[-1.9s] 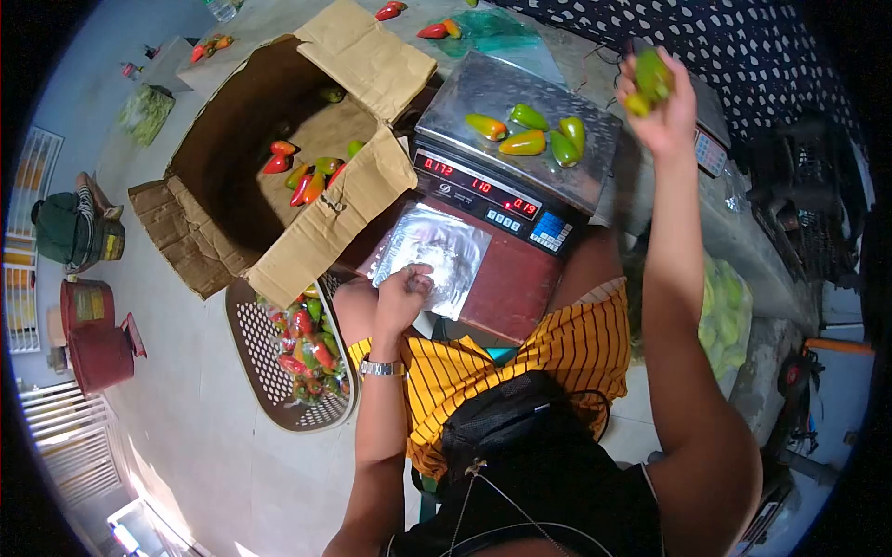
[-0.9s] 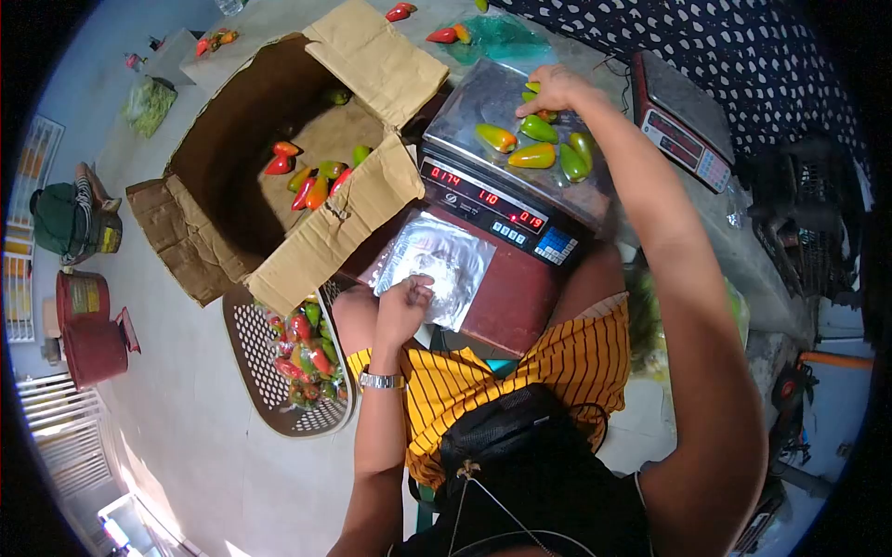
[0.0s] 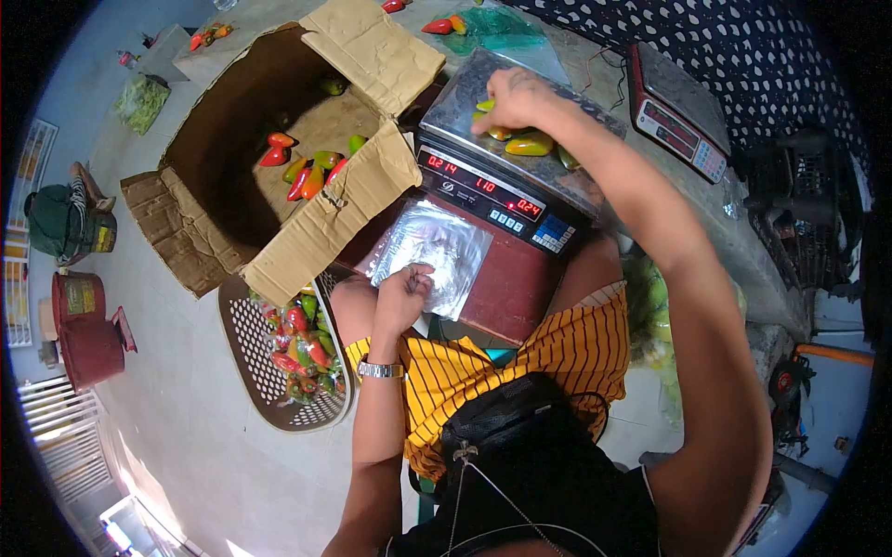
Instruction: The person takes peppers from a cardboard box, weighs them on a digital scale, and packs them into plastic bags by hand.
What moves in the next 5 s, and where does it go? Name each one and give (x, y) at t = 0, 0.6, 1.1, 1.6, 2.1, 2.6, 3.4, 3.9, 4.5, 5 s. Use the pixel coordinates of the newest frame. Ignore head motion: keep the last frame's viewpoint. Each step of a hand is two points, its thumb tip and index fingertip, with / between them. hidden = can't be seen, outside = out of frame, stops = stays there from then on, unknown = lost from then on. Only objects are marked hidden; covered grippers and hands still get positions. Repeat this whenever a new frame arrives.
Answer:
green pepper with orange patch: hidden hidden (538, 97) (538, 97) (538, 97) (538, 97) (538, 97) (524, 108) (482, 234) hidden
long yellow-green pepper: (486, 106) (457, 86) (406, 127) (314, 147) stops
yellow-orange pepper: (495, 130) (471, 112) (372, 129) (329, 165) stops
bunch of yellow and green peppers: (546, 148) (546, 148) (546, 148) (546, 148) (585, 167) (588, 245) (531, 283) (487, 290) hidden hidden
small green pepper: (535, 119) (535, 119) (535, 119) (535, 119) (535, 119) (535, 119) (535, 119) (530, 124) (488, 269) hidden
clear plastic bag: (435, 255) (435, 255) (435, 255) (435, 255) (435, 258) (459, 242) (478, 261) (470, 266) (476, 265) (479, 256)
left hand: (422, 286)/(428, 274) (421, 285)/(429, 274) (422, 285)/(430, 275) (427, 285)/(430, 276) (426, 287)/(433, 278) (441, 255)/(435, 226) (492, 280)/(483, 233) (466, 277)/(464, 225) (473, 271)/(467, 217) (439, 251)/(463, 233)
right hand: (475, 127)/(500, 93) (452, 107)/(469, 86) (351, 116)/(361, 125) (514, 118)/(546, 91) (533, 162)/(554, 141) (534, 213)/(533, 209) (506, 229)/(489, 243) (529, 129)/(509, 97) (472, 250)/(474, 227) (518, 247)/(516, 232)

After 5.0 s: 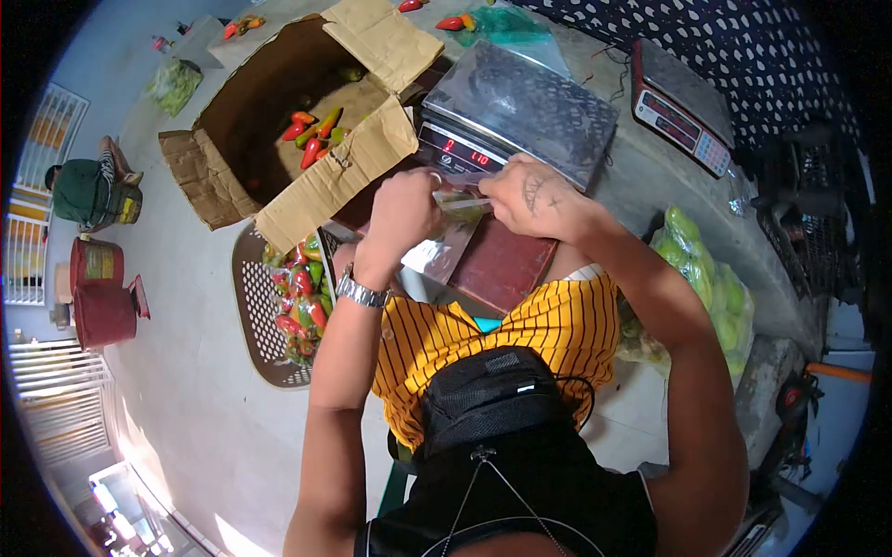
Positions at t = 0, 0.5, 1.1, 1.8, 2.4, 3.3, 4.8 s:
clear plastic bag: (461, 210) (452, 175) (444, 203) (465, 203) (495, 224) (455, 243) (448, 295)
left hand: (423, 201)/(447, 188) (435, 174)/(441, 148) (415, 164)/(442, 158) (414, 175)/(434, 166) (503, 204)/(470, 176) (477, 257)/(465, 193) (458, 273)/(445, 280)
right hand: (498, 203)/(497, 190) (468, 211)/(481, 163) (468, 165)/(476, 159) (518, 175)/(525, 165) (503, 167)/(534, 169) (447, 206)/(439, 197) (502, 272)/(512, 266)

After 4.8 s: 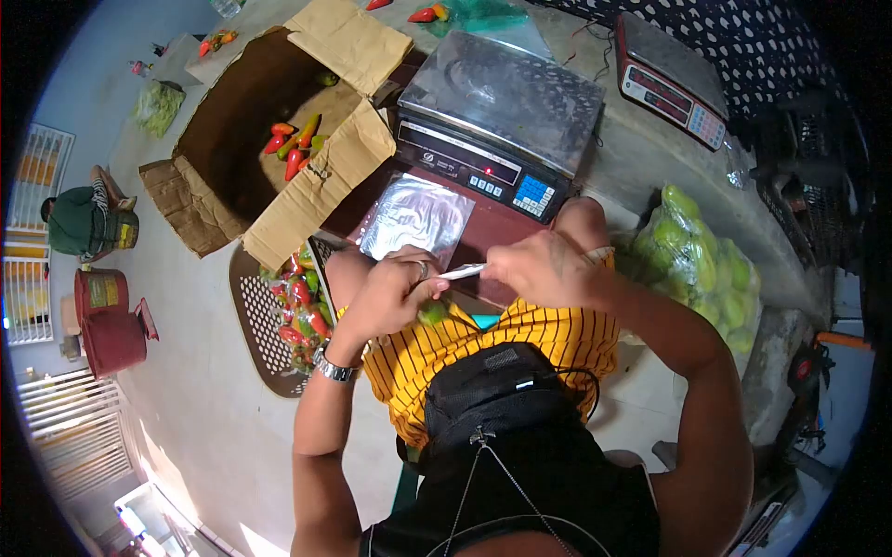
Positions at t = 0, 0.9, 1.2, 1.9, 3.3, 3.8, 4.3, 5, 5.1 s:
clear plastic bag: (435, 302) (462, 261) (515, 253) (543, 222) (485, 265) (492, 259) (472, 268) (496, 303) (489, 293)
left hand: (443, 279)/(431, 286) (443, 211)/(448, 213) (466, 207)/(474, 206) (483, 222)/(487, 219) (466, 228)/(475, 222) (472, 232)/(475, 233) (465, 238)/(468, 232) (478, 262)/(481, 253) (477, 258)/(480, 251)
right hand: (489, 274)/(500, 266) (475, 238)/(472, 248) (472, 260)/(467, 276) (481, 263)/(473, 269) (493, 224)/(497, 223) (494, 229)/(492, 222) (483, 245)/(475, 231) (480, 264)/(482, 228) (484, 255)/(490, 217)

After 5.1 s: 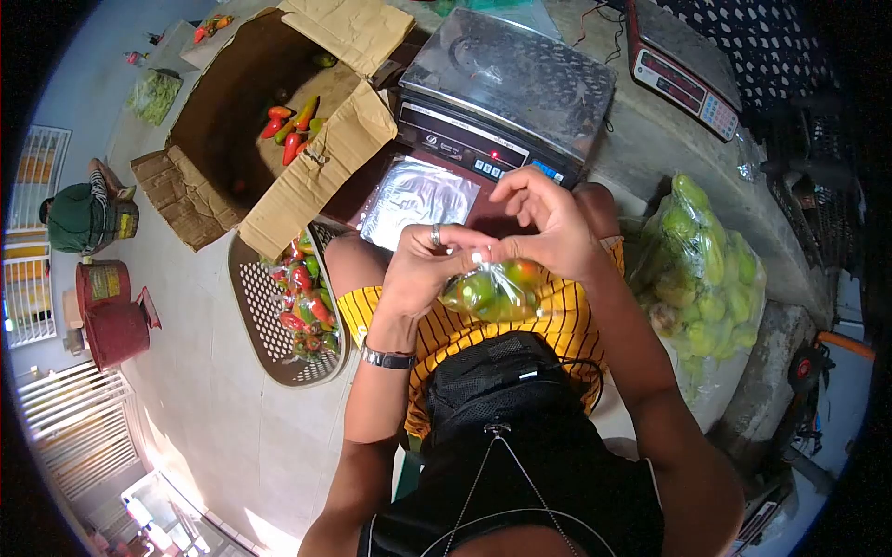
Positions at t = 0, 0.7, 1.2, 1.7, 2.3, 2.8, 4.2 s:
clear plastic bag: (495, 288) (501, 227) (496, 224) (496, 225) (495, 227) stops
right hand: (490, 248)/(497, 208) (495, 247)/(500, 234) (495, 254)/(498, 241) (495, 253)/(498, 244) (494, 249)/(496, 241) (492, 250)/(495, 242) (495, 246)/(502, 239)

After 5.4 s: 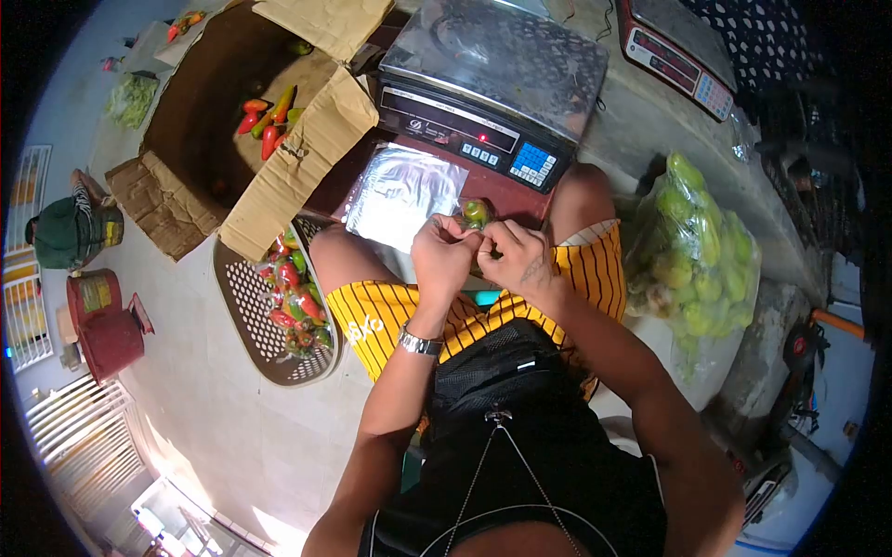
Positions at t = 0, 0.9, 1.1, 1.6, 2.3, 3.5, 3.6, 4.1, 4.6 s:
clear plastic bag: (478, 223) (491, 271) (485, 278) (273, 304) (292, 300) stops
clear plastic bag: (404, 195) (404, 195) (404, 195) (399, 200) (420, 210) (489, 217) (486, 222) (499, 226) (490, 233)
left hand: (473, 234)/(458, 238) (482, 257)/(490, 249) (477, 255)/(485, 254) (245, 291)/(253, 290) (420, 218)/(415, 213) (467, 249)/(439, 263) (431, 224)/(424, 251) (353, 209)/(343, 220) (386, 256)/(373, 242)
right hand: (491, 238)/(491, 236) (489, 260)/(471, 239) (479, 253)/(475, 235) (389, 206)/(392, 198) (452, 214)/(457, 209) (510, 214)/(507, 214) (517, 210)/(511, 212) (531, 208)/(515, 214) (503, 223)/(500, 227)

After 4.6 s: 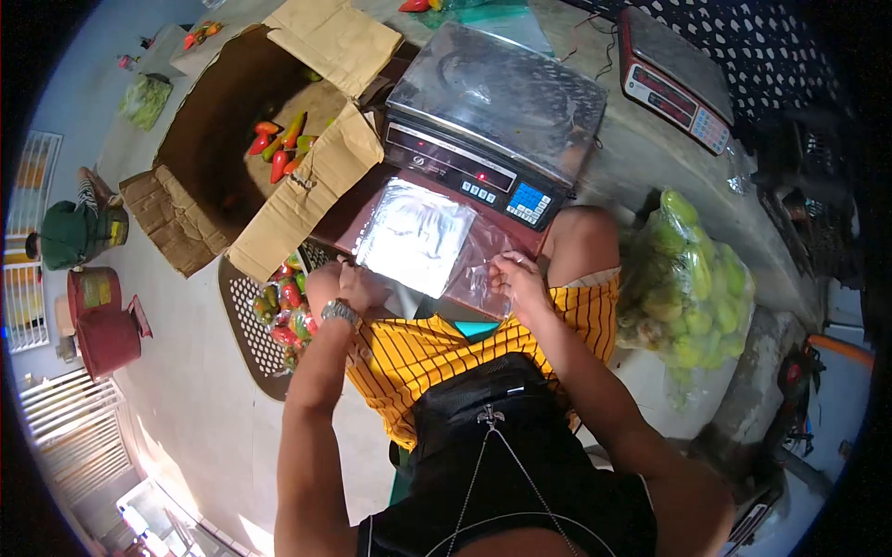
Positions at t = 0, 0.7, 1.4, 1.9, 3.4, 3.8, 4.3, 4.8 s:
clear plastic bag: (485, 267) (485, 265) (486, 266) (501, 261) (475, 286) (476, 277) (485, 271) (481, 278)
left hand: (385, 284)/(373, 270) (347, 281)/(339, 282) (420, 306)/(418, 303) (464, 262)/(448, 254) (457, 287)/(456, 278) (445, 276)/(442, 253) (462, 266)/(454, 269) (465, 273)/(452, 278)
right hand: (498, 259)/(495, 262) (492, 259)/(491, 265) (502, 253)/(499, 257) (521, 266)/(529, 275) (496, 279)/(498, 269) (507, 244)/(510, 236) (499, 252)/(505, 244) (503, 245)/(511, 237)

